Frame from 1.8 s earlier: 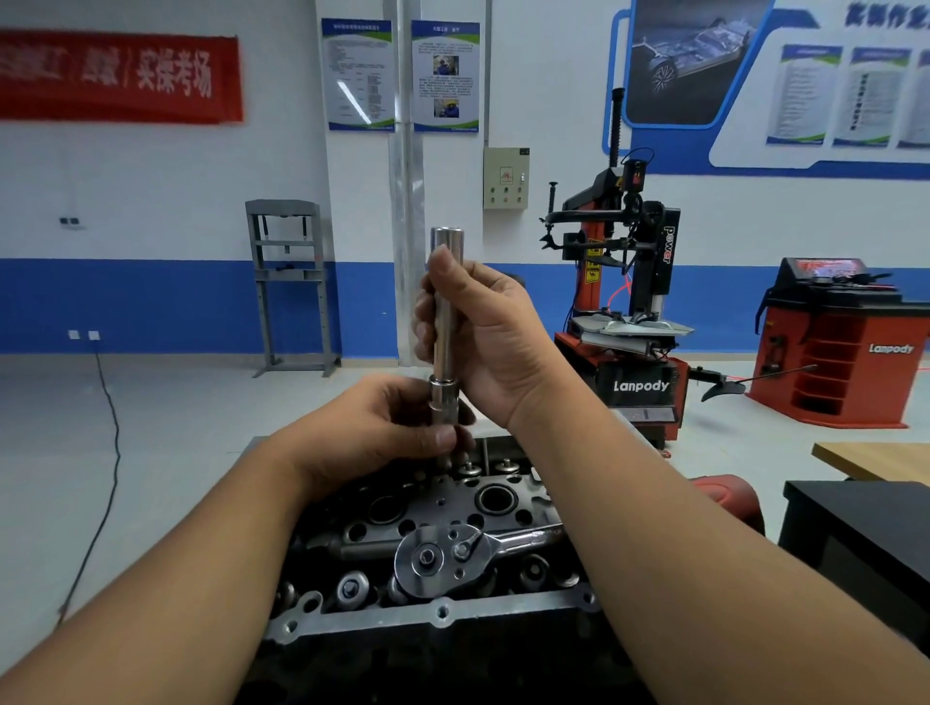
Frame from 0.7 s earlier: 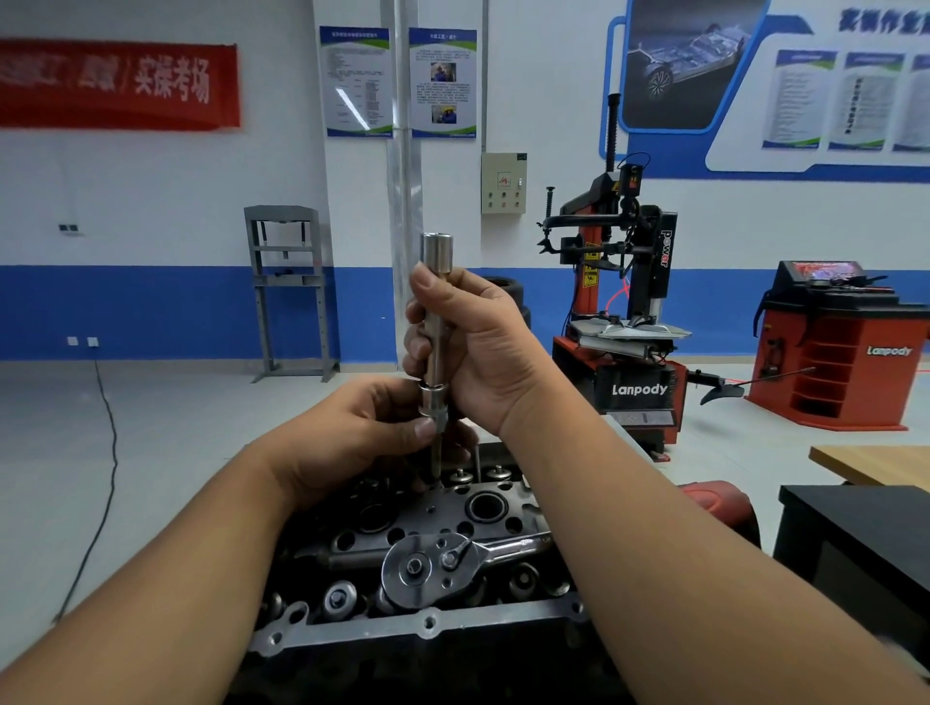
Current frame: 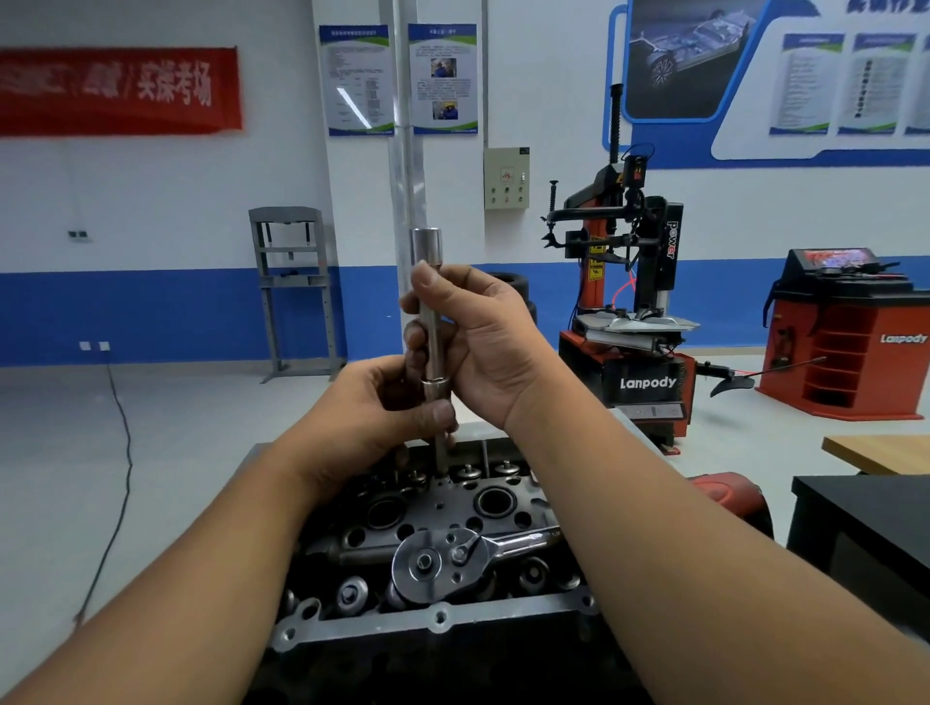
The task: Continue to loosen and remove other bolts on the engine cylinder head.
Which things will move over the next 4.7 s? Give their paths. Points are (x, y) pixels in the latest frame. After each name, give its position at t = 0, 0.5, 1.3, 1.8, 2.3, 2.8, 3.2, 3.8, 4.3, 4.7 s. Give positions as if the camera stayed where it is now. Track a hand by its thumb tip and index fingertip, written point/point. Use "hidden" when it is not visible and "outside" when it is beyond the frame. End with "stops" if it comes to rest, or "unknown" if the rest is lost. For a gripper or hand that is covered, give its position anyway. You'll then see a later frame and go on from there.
chrome extension bar with bit socket: (434, 352) (425, 353) (412, 356) (420, 354) (421, 351) (427, 351) (430, 351) (423, 349) stops
left hand: (454, 408)/(444, 392) (447, 392)/(436, 383) (446, 372)/(457, 374) (442, 384)/(430, 374) (446, 379)/(439, 373) (441, 375)/(448, 374) (435, 372)/(447, 367) (438, 375)/(447, 375) (445, 388)/(433, 376) (437, 385)/(443, 373)
right hand: (405, 279)/(415, 291) (403, 283)/(403, 290) (390, 304)/(421, 300) (392, 303)/(427, 289) (406, 291)/(434, 287) (405, 287)/(417, 285) (400, 292)/(409, 300) (400, 287)/(401, 303) (396, 304)/(419, 303) (401, 292)/(400, 297)

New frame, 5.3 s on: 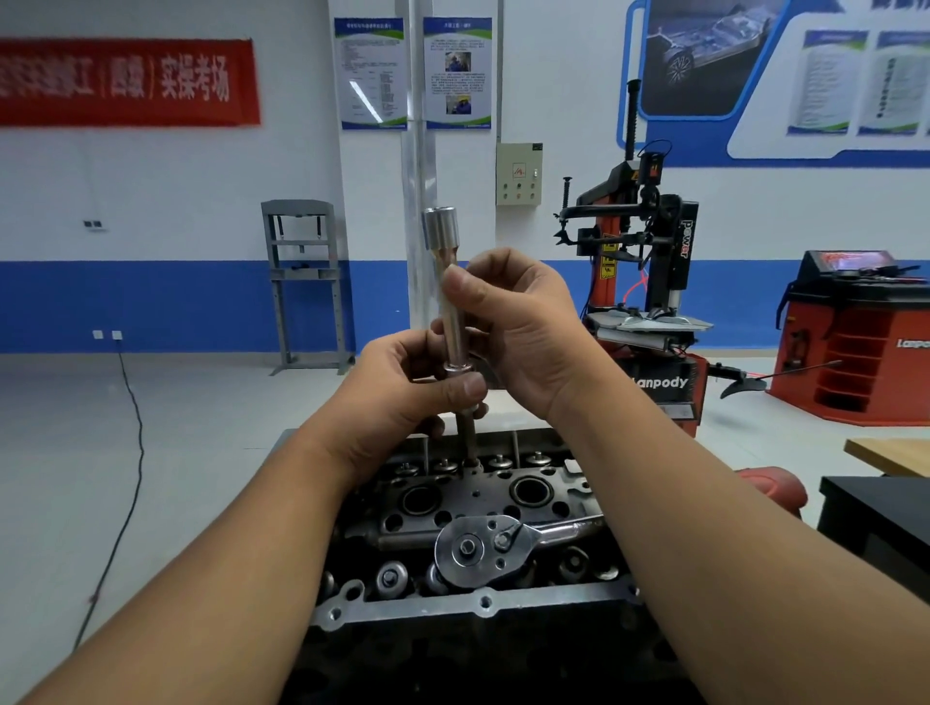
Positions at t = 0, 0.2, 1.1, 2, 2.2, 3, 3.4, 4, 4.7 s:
chrome extension bar with bit socket: (455, 337) (452, 339) (457, 337) (465, 332) (469, 332) (469, 333) (474, 333) (465, 329) (460, 332)
left hand: (483, 379)/(475, 357) (489, 377)/(476, 346) (490, 382)/(474, 352) (495, 390)/(469, 368) (484, 372)/(489, 379) stops
right hand: (443, 282)/(463, 281) (440, 290)/(463, 276) (444, 281)/(460, 269) (452, 267)/(458, 273) (459, 264)/(454, 274) (445, 270)/(448, 291) (450, 261)/(451, 286) (462, 248)/(443, 284) (449, 263)/(444, 288)

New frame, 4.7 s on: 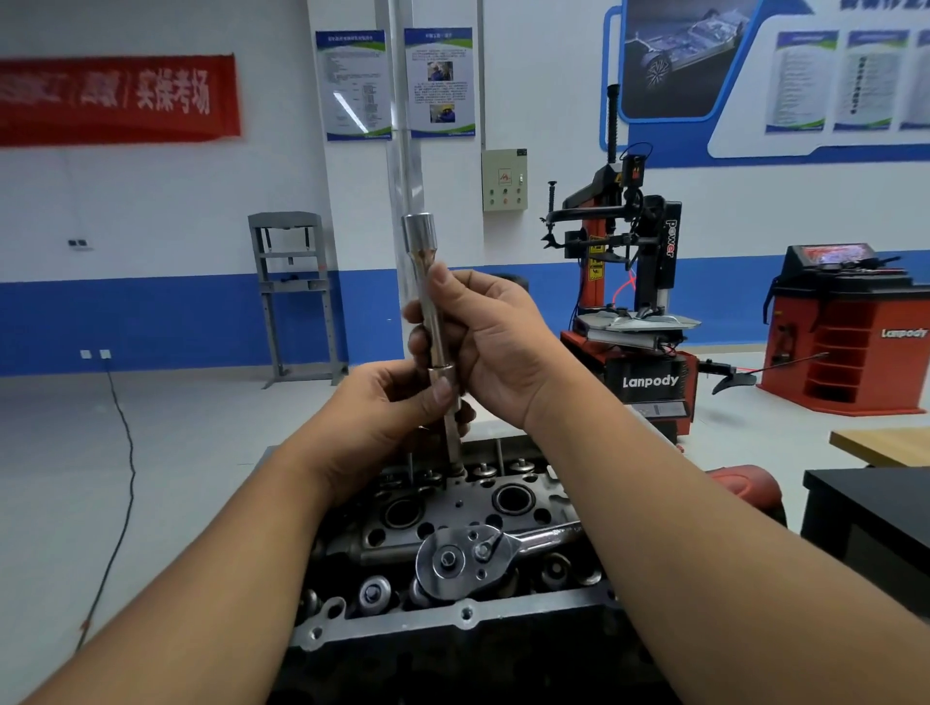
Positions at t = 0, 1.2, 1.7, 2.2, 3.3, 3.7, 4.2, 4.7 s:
left hand: (457, 389)/(464, 388) (464, 389)/(463, 393) (470, 410)/(462, 394) (470, 409)/(464, 394) (469, 396)/(463, 385) (456, 389)/(468, 397) (452, 388)/(467, 394) (447, 385)/(467, 392)
right hand: (424, 276)/(420, 300) (423, 275)/(417, 294) (430, 263)/(411, 296) (432, 260)/(420, 293) (449, 261)/(431, 288) (426, 273)/(420, 298) stops

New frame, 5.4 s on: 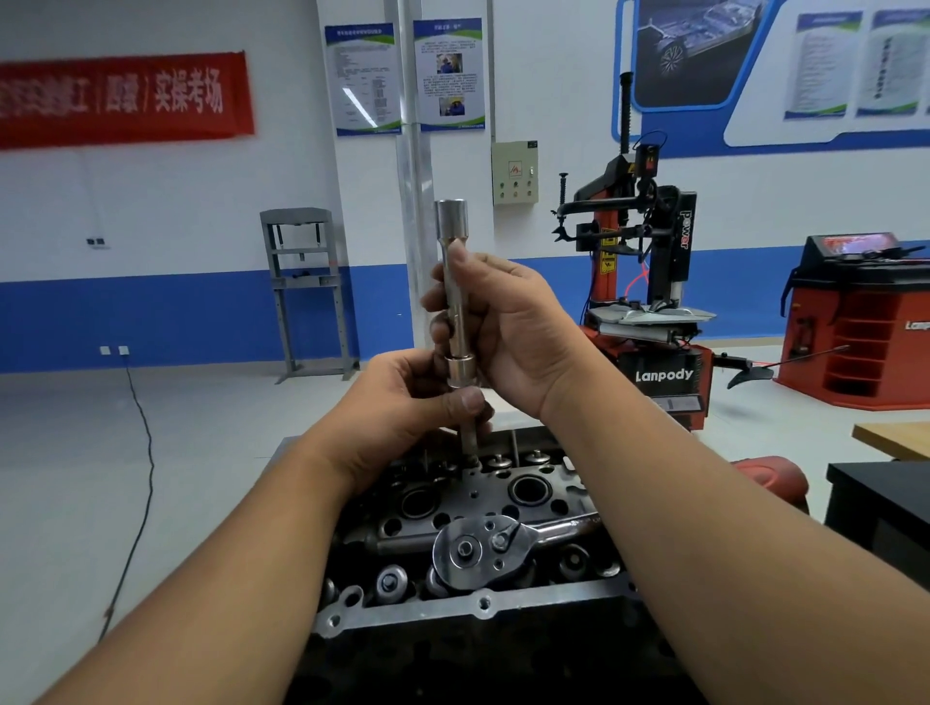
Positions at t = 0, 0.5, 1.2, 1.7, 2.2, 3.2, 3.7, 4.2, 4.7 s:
left hand: (492, 402)/(482, 386) (477, 384)/(471, 380) (468, 370)/(482, 374) (471, 375)/(477, 372) (468, 379)/(477, 369) (457, 359)/(482, 372) stops
right hand: (441, 256)/(434, 286) (434, 261)/(435, 285) (447, 249)/(429, 287) (437, 253)/(420, 295) (441, 252)/(421, 293) (434, 258)/(419, 300) (443, 250)/(422, 298) (440, 262)/(433, 278) (442, 255)/(422, 292)

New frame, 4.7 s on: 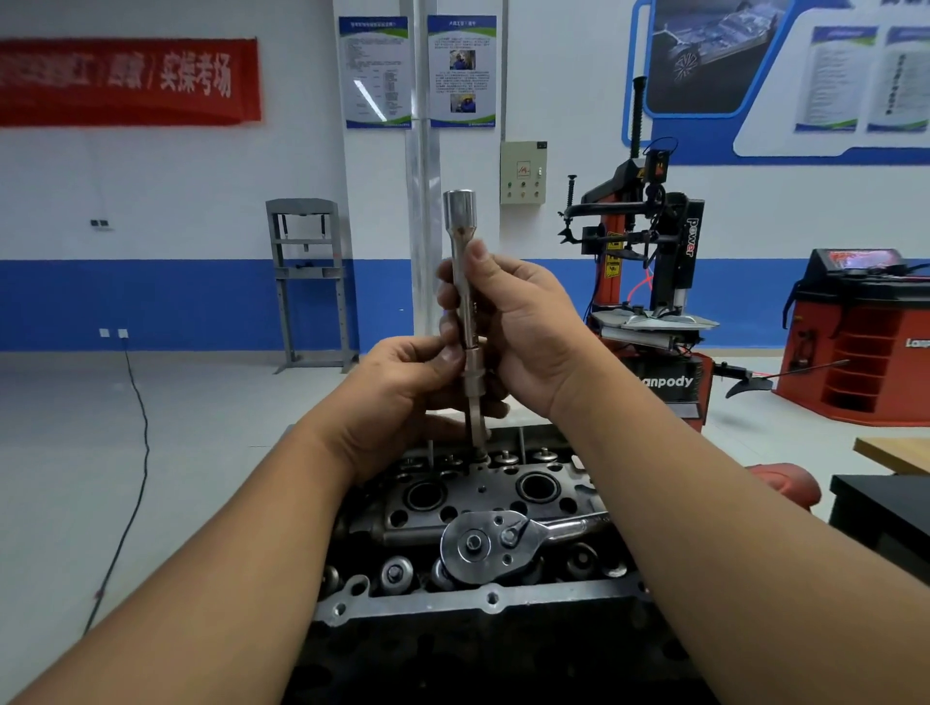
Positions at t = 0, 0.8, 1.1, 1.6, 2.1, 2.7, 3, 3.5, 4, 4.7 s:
left hand: (469, 353)/(488, 368) (492, 371)/(490, 367) (475, 371)/(498, 377) (465, 387)/(488, 376) (476, 401)/(493, 388) (487, 408)/(477, 386) (484, 395)/(489, 392) (485, 438)/(479, 408) (489, 444)/(471, 414) (490, 416)/(481, 408)
right hand: (458, 245)/(437, 282) (463, 248)/(468, 274) (471, 241)/(451, 272) (470, 234)/(444, 279) (444, 261)/(450, 294) (436, 272)/(440, 280) (444, 260)/(425, 286) (454, 246)/(434, 285) (450, 251)/(433, 286) (449, 258)/(461, 284)

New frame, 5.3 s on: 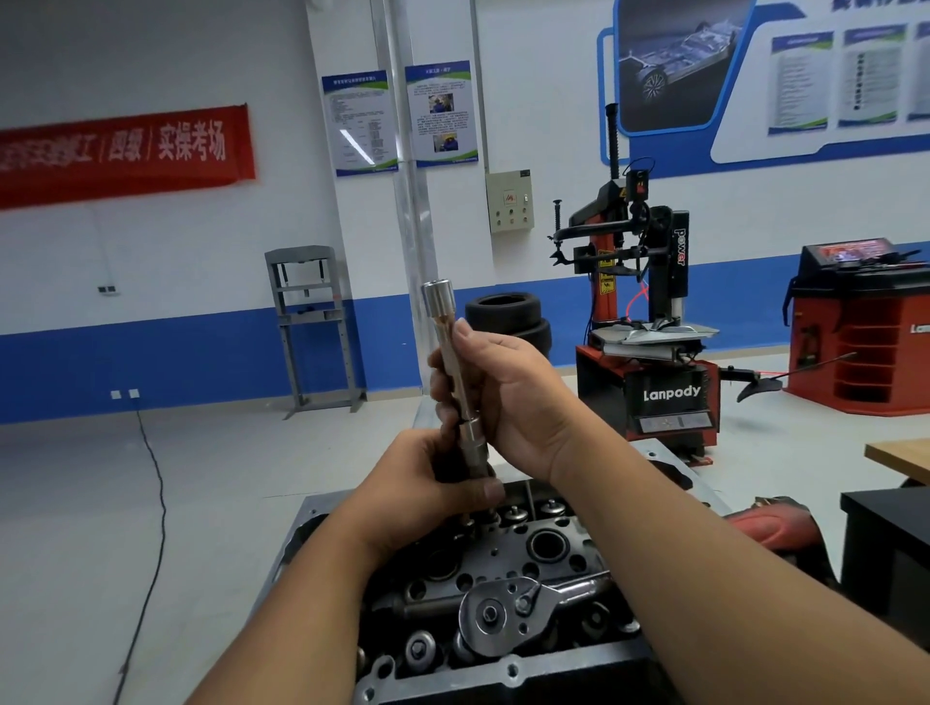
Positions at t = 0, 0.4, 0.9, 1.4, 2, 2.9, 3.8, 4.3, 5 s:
chrome extension bar with bit socket: (462, 398) (471, 399) (468, 399) (463, 395) (613, 341) hidden hidden hidden hidden
left hand: (499, 494)/(486, 481) (480, 430)/(488, 445) (455, 475)/(476, 465) (464, 490)/(487, 484) (513, 502)/(524, 498) outside unknown
right hand: (442, 329)/(432, 367) (450, 314)/(446, 378) (434, 307)/(446, 386) (431, 292)/(451, 377) (572, 225)/(596, 328) outside unknown

